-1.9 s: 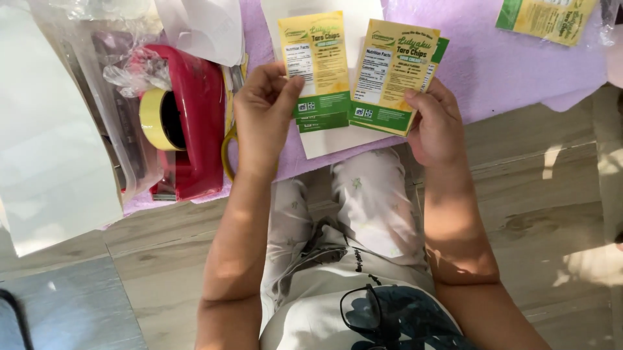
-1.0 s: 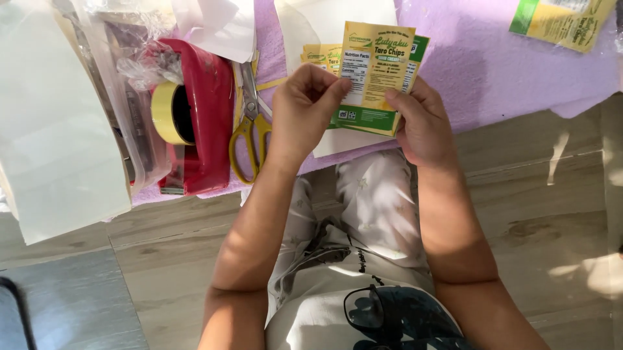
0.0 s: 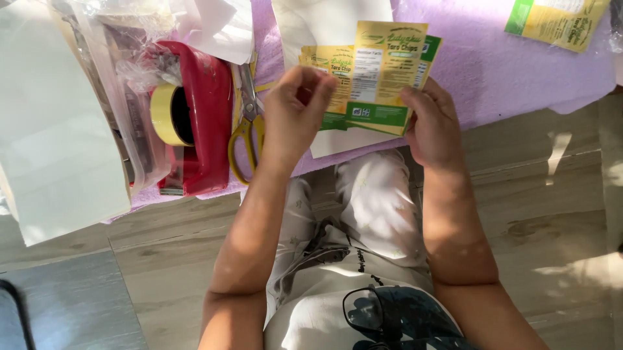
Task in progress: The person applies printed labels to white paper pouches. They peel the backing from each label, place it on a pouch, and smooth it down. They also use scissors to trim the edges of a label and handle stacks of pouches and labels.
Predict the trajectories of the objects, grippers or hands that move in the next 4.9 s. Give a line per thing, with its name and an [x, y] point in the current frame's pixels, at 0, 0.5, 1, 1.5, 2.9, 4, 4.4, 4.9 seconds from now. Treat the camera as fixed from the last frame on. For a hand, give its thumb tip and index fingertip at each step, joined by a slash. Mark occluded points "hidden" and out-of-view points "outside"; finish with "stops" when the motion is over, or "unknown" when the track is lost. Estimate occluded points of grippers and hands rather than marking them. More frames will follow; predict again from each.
stack of yellow-green taro chips labels: [389, 78] [399, 85] [398, 77] [360, 96] [428, 68] [383, 94] [418, 74] [385, 94]
left hand: [333, 83]/[327, 87] [335, 85]/[330, 93] [321, 86]/[313, 72] [330, 76]/[332, 45] [316, 83]/[302, 53] [331, 103]/[341, 85] [302, 98]/[303, 88] [325, 108]/[322, 101]
right hand: [405, 87]/[392, 74] [402, 88]/[390, 80] [415, 87]/[398, 75] [386, 120]/[372, 86] [443, 74]/[431, 67] [401, 91]/[398, 79] [433, 70]/[428, 60] [403, 90]/[395, 85]

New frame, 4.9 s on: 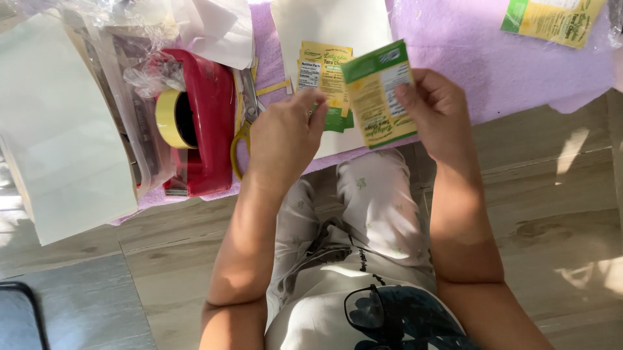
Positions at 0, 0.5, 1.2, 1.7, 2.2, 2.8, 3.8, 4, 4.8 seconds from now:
stack of yellow-green taro chips labels: [382, 94] [363, 131] [372, 98] [400, 79] [399, 76] [407, 79] [397, 90] [324, 99] [324, 99]
yellow-green taro chips label: hidden hidden hidden hidden hidden hidden [409, 93] [409, 83] [346, 38]
left hand: [324, 108]/[321, 103] [357, 105]/[383, 79] [337, 102]/[331, 95] [297, 79]/[288, 51] [331, 86]/[325, 94] [269, 68]/[280, 34] [356, 79]/[346, 95] [313, 59]/[302, 27] [322, 71]/[317, 57]
right hand: [398, 90]/[391, 85] [368, 123]/[387, 131] [380, 103]/[388, 82] [414, 85]/[420, 80] [414, 83]/[420, 76] [413, 85]/[420, 75] [401, 92]/[403, 72] [416, 82]/[421, 65] [383, 49]/[403, 14]

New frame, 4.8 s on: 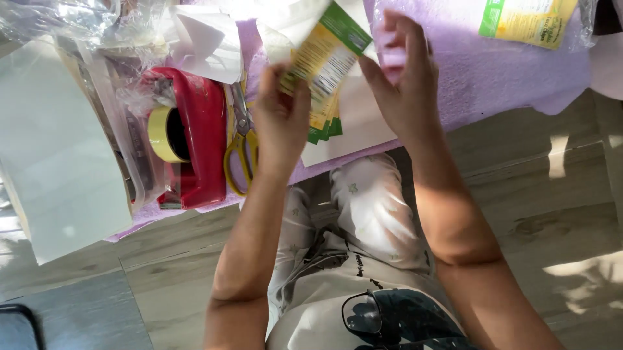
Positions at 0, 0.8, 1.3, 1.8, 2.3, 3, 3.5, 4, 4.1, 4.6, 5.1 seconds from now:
stack of yellow-green taro chips labels: [322, 117] [322, 117] [322, 117] [322, 117] [322, 117] [322, 117] [322, 117] [322, 117] [304, 105] [290, 124] [263, 115]
yellow-green taro chips label: [326, 52] [412, 36] hidden hidden hidden hidden hidden hidden hidden hidden hidden
clear plastic bag of labels: [528, 19] [528, 19] [516, 32] [507, 40] [496, 51] [470, 58] hidden hidden hidden hidden hidden
left hand: [306, 85]/[300, 72] [375, 50]/[376, 59] [413, 70]/[419, 75] [442, 78]/[461, 31] [420, 82]/[414, 7] [355, 116]/[339, 78] outside unknown
right hand: [363, 61]/[379, 28] [384, 70]/[389, 28] [441, 95]/[447, 46] unknown

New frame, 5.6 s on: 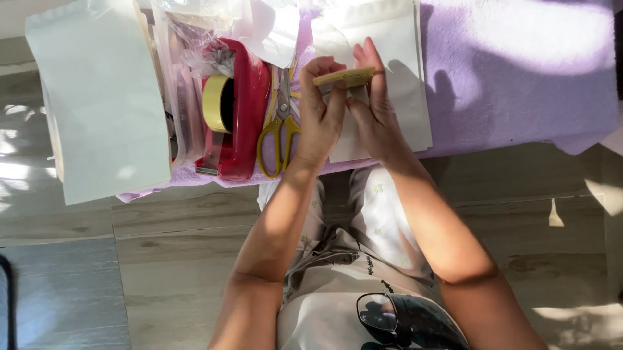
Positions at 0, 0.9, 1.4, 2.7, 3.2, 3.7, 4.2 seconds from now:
stack of yellow-green taro chips labels: [345, 80] [372, 26] [370, 33] [401, 32] [402, 31] [505, 34] [474, 58]
yellow-green taro chips label: hidden [373, 27] [346, 35] [311, 22] [304, 17] [324, 16] [326, 16]
left hand: [337, 84]/[333, 65] [337, 28]/[353, 13] [331, 39]/[329, 36] [293, 31]/[293, 13] [291, 30]/[287, 21] [313, 37]/[308, 28] [314, 38]/[312, 30]
right hand: [351, 91]/[371, 42] [394, 52]/[383, 40] [382, 54]/[374, 48] [413, 52]/[411, 43] [412, 52]/[411, 46] [509, 63]/[515, 23] [466, 64]/[482, 28]

